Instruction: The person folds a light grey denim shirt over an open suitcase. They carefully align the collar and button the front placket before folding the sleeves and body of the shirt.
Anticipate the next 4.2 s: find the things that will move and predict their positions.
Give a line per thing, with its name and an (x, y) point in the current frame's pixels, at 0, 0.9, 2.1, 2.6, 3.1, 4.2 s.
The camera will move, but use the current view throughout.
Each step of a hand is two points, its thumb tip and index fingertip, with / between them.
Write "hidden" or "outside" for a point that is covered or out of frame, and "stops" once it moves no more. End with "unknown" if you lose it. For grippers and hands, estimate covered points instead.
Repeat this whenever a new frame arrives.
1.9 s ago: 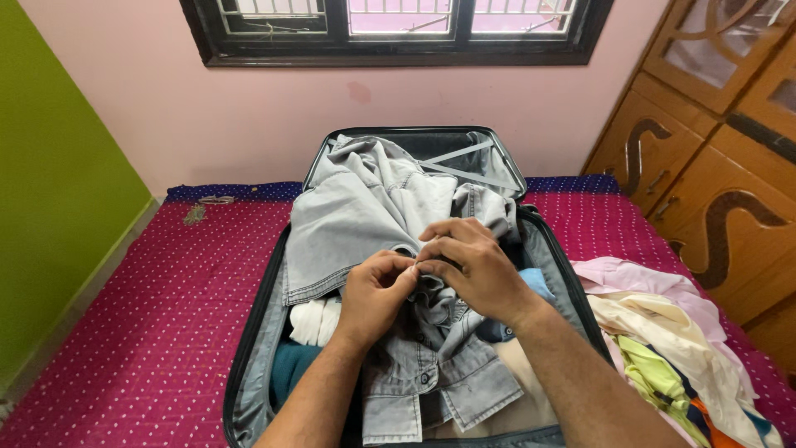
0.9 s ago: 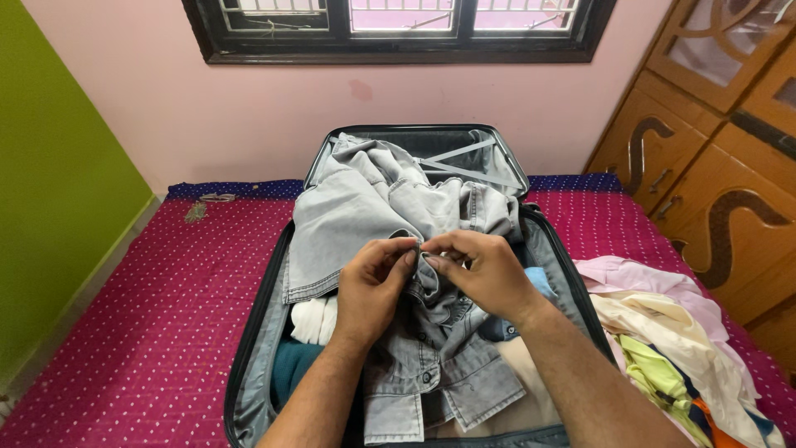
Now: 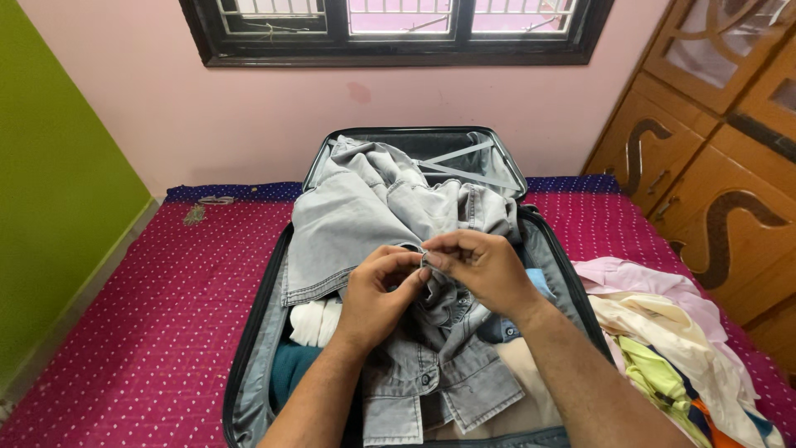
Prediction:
left hand: (424, 273)/(425, 263) (405, 257)/(406, 249) (409, 258)/(404, 238) (409, 262)/(396, 227) (408, 267)/(395, 232) (406, 264)/(395, 236)
right hand: (431, 259)/(425, 250) (426, 269)/(419, 259) (425, 260)/(428, 254) (424, 263)/(425, 257) (426, 272)/(406, 253) (427, 268)/(423, 260)

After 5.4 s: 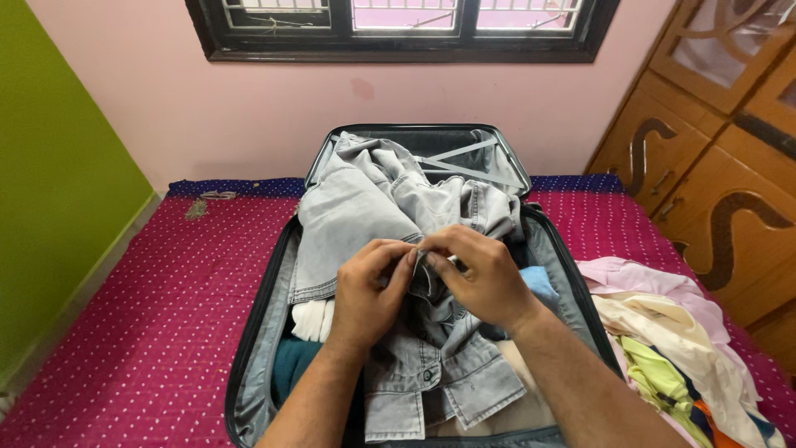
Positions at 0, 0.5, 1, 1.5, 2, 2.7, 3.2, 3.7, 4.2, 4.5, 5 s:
light grey denim shirt: (420, 276) (411, 272) (412, 267) (421, 265) (425, 269) (414, 270) (408, 273) stops
left hand: (410, 257)/(411, 249) (380, 244)/(371, 234) (344, 234)/(315, 225) (401, 222)/(404, 197) (416, 247)/(412, 231) (400, 237)/(388, 224) (398, 266)/(394, 235) (384, 236)/(378, 219) (379, 235)/(388, 225) (380, 225)/(382, 212) (392, 231)/(391, 219)
right hand: (432, 253)/(427, 237) (452, 236)/(458, 228) (461, 242)/(464, 221) (443, 256)/(445, 240) (450, 250)/(447, 242) (453, 193)/(453, 169) (408, 236)/(400, 217) (412, 242)/(401, 228) (410, 245)/(400, 233) (409, 235)/(400, 232) (404, 232)/(404, 225)

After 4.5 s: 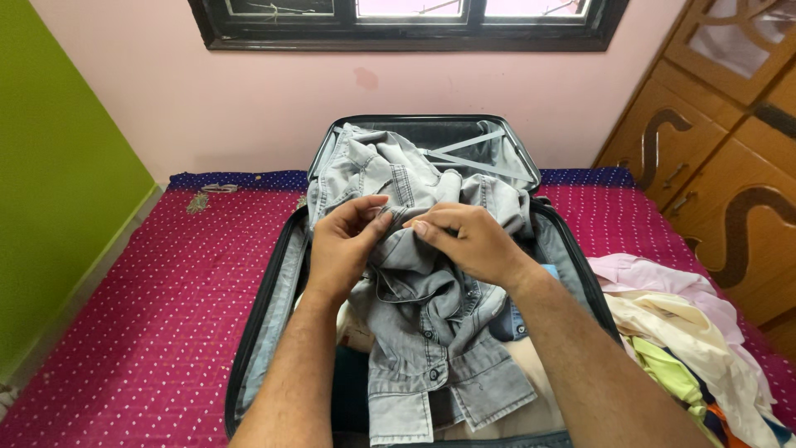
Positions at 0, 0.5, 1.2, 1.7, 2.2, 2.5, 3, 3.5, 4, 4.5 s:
left hand: (388, 218)/(389, 205) (400, 225)/(399, 212) (405, 237)/(406, 226) (396, 223)/(401, 210) (410, 235)/(408, 218) (404, 234)/(400, 212) (406, 232)/(408, 218) (398, 225)/(400, 208) (393, 230)/(377, 196) (395, 230)/(376, 200)
right hand: (418, 229)/(408, 226) (412, 226)/(412, 219) (414, 224)/(411, 220) (414, 226)/(410, 225) (418, 222)/(417, 217) (419, 232)/(413, 220) (420, 222)/(422, 204) (419, 219)/(420, 203) (412, 222)/(412, 209) (417, 233)/(404, 220)

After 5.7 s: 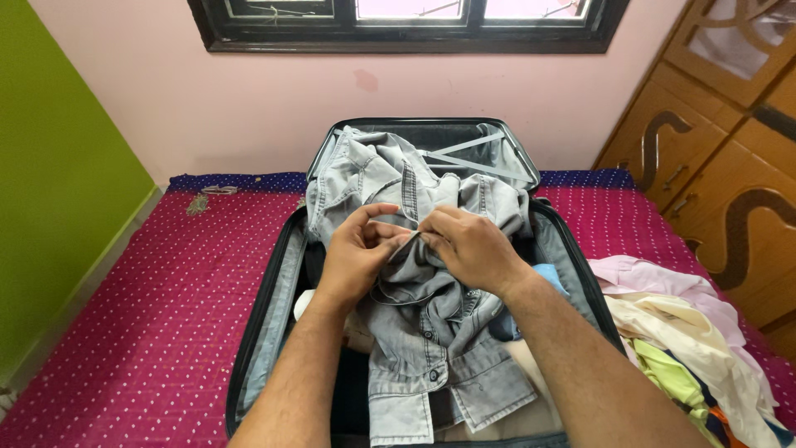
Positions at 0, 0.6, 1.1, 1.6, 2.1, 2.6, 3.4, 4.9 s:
light grey denim shirt: (415, 266) (413, 273) (415, 272) (423, 273) (422, 274) (427, 276) (431, 287) (434, 281)
left hand: (402, 238)/(398, 211) (397, 245)/(385, 222) (405, 242)/(408, 231) (373, 224)/(376, 215) (354, 280)/(342, 280) (349, 294)/(335, 273) (390, 412)/(401, 378) (405, 174)/(405, 184)
right hand: (423, 236)/(424, 230) (413, 250)/(409, 247) (422, 241)/(420, 234) (495, 225)/(506, 229) (478, 279)/(486, 254) (535, 291)/(528, 289) (521, 406)/(505, 366) (461, 183)/(459, 185)

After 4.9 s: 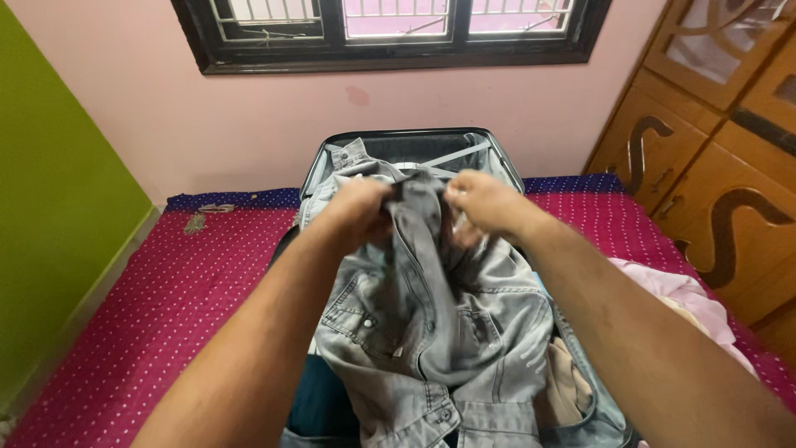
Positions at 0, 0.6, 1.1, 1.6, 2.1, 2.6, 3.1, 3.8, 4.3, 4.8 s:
left hand: (393, 187)/(394, 197) (341, 218)/(326, 208) (331, 283)/(311, 271) (286, 248)/(289, 255) (309, 252)/(311, 241) (314, 202)/(310, 190) (332, 241)/(324, 212) (331, 238)/(337, 229) (337, 286)/(341, 281) (398, 226)/(381, 208)
right hand: (448, 195)/(447, 197) (490, 217)/(501, 207) (513, 265)/(510, 244) (569, 240)/(565, 232) (536, 278)/(525, 260) (526, 264)/(519, 239) (522, 237)/(521, 229) (461, 250)/(456, 242) (424, 230)/(426, 205) (439, 264)/(432, 256)

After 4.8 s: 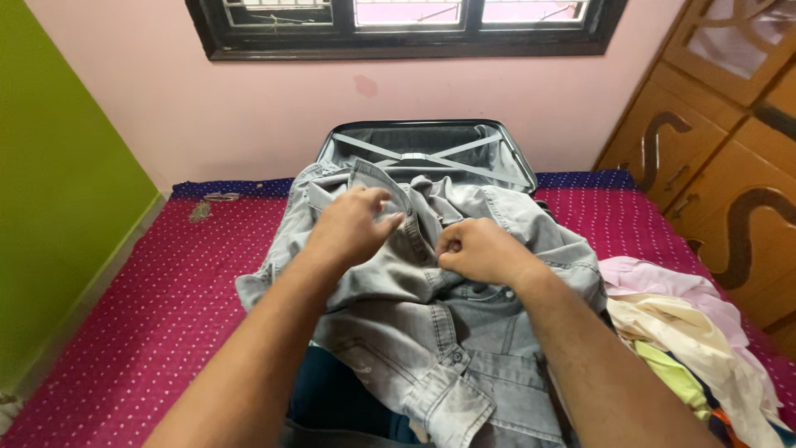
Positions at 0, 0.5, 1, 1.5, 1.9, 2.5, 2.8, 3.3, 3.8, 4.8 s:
left hand: (403, 220)/(386, 201) (420, 252)/(409, 207) (417, 233)/(411, 246) (406, 237)/(388, 187) (399, 219)/(394, 203) (401, 221)/(395, 190) (403, 217)/(405, 201) (399, 213)/(397, 198) (395, 215)/(399, 204) (405, 219)/(404, 204)
right hand: (445, 260)/(438, 252) (450, 219)/(450, 210) (464, 221)/(456, 200) (475, 184)/(471, 174) (444, 241)/(423, 212) (441, 229)/(438, 218) (435, 243)/(426, 219) (428, 233)/(418, 218) (425, 256)/(416, 230) (419, 234)/(420, 225)

